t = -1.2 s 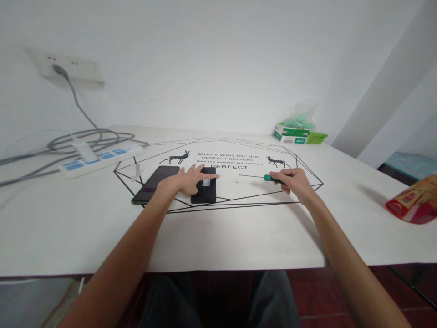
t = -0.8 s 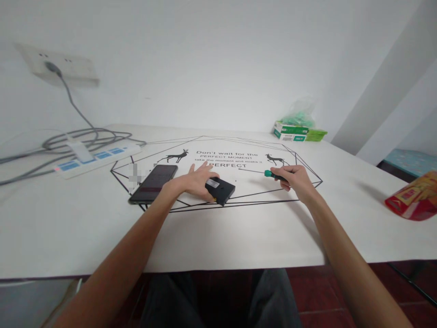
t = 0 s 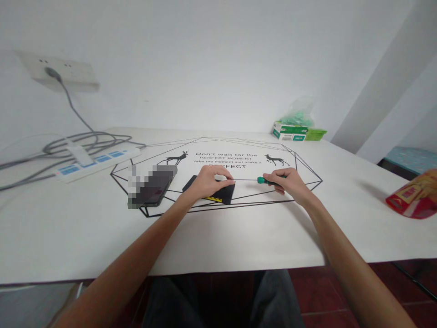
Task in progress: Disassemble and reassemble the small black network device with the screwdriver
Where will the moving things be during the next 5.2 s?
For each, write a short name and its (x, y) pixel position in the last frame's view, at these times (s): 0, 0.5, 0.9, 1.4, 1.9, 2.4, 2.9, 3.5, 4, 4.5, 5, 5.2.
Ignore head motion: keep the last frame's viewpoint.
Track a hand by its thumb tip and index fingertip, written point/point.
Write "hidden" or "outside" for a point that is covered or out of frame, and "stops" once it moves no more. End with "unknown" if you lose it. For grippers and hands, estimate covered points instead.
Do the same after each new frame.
left hand: (234, 181)/(233, 182) (235, 183)/(231, 185) (236, 183)/(231, 186) (236, 183)/(231, 186) (234, 187)/(231, 183) (226, 200)/(234, 177) (225, 197)/(233, 173) (226, 198)/(233, 173) (225, 197)/(231, 171) (225, 200)/(230, 176) stops
right hand: (262, 175)/(271, 187) (261, 175)/(272, 188) (263, 174)/(272, 187) (262, 176)/(271, 187) (262, 175)/(272, 187) (268, 172)/(277, 183) (264, 174)/(273, 185) (264, 176)/(270, 178) (267, 169)/(273, 180) (258, 180)/(265, 183) stops

